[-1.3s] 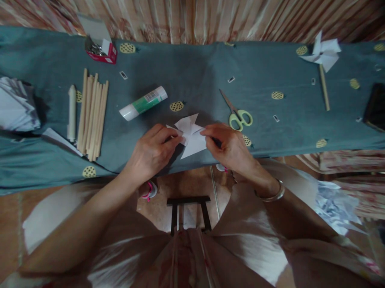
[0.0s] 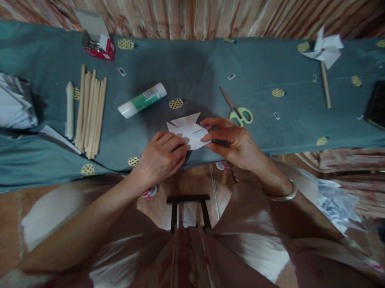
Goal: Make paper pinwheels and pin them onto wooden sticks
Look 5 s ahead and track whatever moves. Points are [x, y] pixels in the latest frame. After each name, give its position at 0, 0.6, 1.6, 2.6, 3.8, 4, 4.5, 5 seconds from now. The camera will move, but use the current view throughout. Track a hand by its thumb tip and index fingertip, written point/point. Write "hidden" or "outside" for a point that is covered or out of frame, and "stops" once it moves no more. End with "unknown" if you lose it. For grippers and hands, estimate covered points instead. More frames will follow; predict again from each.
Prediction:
left hand: [185, 153]/[189, 150] [185, 156]/[191, 153] [187, 157]/[193, 154] [189, 157]/[193, 155] [190, 157]/[194, 156] [189, 156]/[193, 155] [176, 152]/[178, 153] [176, 141]/[176, 146]
right hand: [207, 145]/[201, 146] [199, 139]/[197, 141] [196, 138]/[192, 142] [196, 140]/[191, 139] [198, 143]/[189, 145] [199, 147]/[185, 144] [199, 150]/[185, 142] [199, 145]/[188, 143]

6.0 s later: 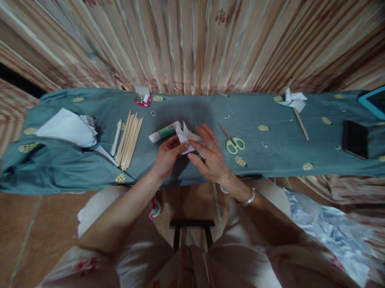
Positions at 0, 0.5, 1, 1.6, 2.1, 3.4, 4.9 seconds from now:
white paper pinwheel: [187, 139] [188, 138] [192, 136] [194, 138] [191, 138] [195, 146] [195, 146]
left hand: [192, 145]/[188, 137] [191, 146]/[188, 138] [191, 143]/[187, 135] [196, 143]/[194, 139] [191, 142]/[190, 141] [197, 147]/[194, 143] [197, 148]/[195, 144]
right hand: [189, 156]/[186, 143] [193, 150]/[188, 142] [198, 140]/[204, 126] [193, 142]/[198, 131] [202, 135]/[207, 125] [197, 140]/[200, 140] [197, 140]/[199, 140]

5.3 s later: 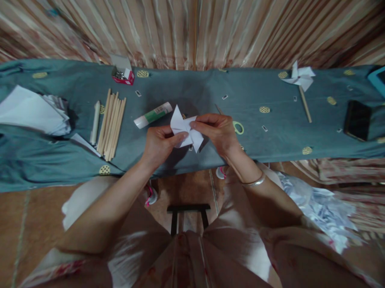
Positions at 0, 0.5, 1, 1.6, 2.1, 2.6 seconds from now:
white paper pinwheel: [188, 131] [186, 132] [183, 131] [180, 118] [172, 114] [150, 102]
left hand: [189, 134]/[187, 129] [190, 134]/[186, 129] [186, 131]/[182, 129] [182, 120]/[178, 118] [173, 115]/[173, 115] [150, 105]/[149, 105]
right hand: [189, 125]/[191, 125] [188, 125]/[190, 127] [194, 115]/[197, 122] [210, 97]/[208, 109] [196, 95]/[196, 107] [178, 100]/[182, 111]

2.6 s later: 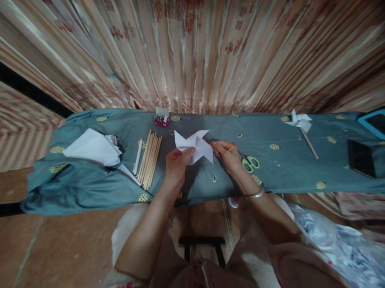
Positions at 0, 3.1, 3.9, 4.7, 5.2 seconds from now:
white paper pinwheel: [195, 146] [175, 148] [176, 147] [198, 155] [198, 155]
left hand: [196, 149]/[193, 148] [177, 149]/[175, 149] [179, 148]/[176, 148] [201, 157]/[197, 155] [200, 157]/[196, 154]
right hand: [211, 143]/[211, 148] [161, 115]/[159, 119] [189, 130]/[193, 132] [215, 158]/[212, 162] [215, 157]/[215, 159]

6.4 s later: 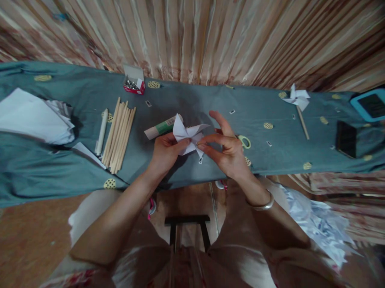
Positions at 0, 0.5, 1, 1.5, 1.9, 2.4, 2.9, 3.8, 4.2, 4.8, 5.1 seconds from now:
right hand: [199, 147]/[198, 146] [198, 147]/[196, 145] [197, 146]/[196, 146] [198, 146]/[196, 145] [197, 145]/[196, 146] [196, 145]/[196, 145] [195, 146]/[196, 146] [191, 144]/[199, 128] [194, 147]/[195, 137] [192, 142]/[191, 138] [189, 140]/[189, 135]

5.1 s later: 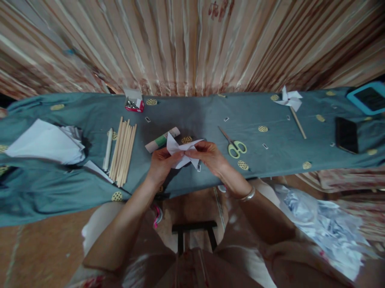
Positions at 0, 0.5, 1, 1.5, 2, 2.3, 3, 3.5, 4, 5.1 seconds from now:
wooden stick: [131, 153] [131, 153] [131, 153] [131, 153] [131, 153] [131, 153] [131, 153] [131, 153] [131, 153] [134, 139]
left hand: [188, 153]/[183, 151] [186, 151]/[182, 150] [184, 150]/[181, 148] [185, 149]/[180, 148] [184, 150]/[181, 148] [184, 150]/[181, 148] [185, 151]/[182, 148] [185, 151]/[182, 147] [158, 141]/[170, 147] [135, 151]/[134, 148]

